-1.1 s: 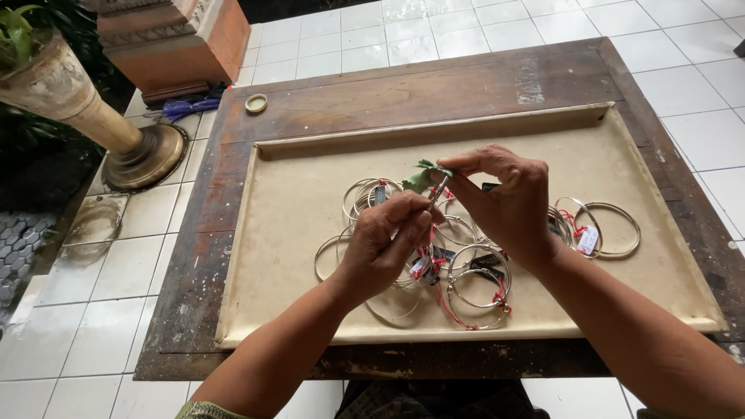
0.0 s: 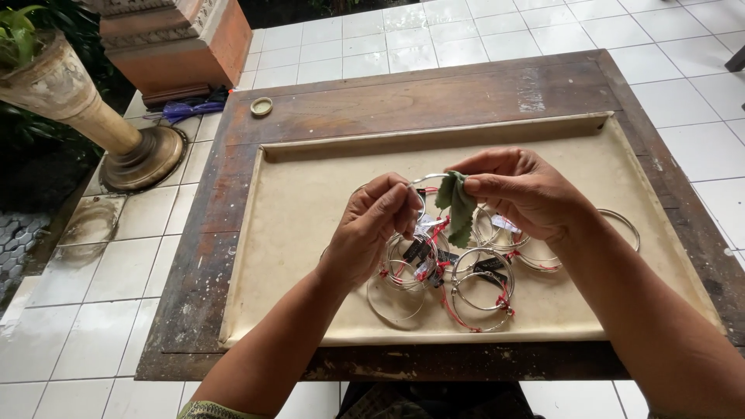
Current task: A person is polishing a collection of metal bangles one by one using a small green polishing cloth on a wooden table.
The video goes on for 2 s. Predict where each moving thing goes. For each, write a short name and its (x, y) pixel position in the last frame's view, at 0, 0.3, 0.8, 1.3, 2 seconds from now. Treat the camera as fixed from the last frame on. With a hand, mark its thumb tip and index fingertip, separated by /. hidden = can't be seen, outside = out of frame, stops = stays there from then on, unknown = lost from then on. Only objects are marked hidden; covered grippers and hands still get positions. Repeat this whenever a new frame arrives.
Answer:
small green polishing cloth: (458, 205) (450, 202) (424, 178) (442, 169) (422, 183)
left hand: (400, 188)/(419, 202) (406, 195)/(422, 206) (428, 207)/(435, 223) (424, 208)/(434, 190) (429, 204)/(433, 207)
right hand: (467, 186)/(447, 169) (459, 201)/(452, 179) (440, 198)/(424, 187) (459, 173)/(449, 161) (439, 202)/(422, 197)

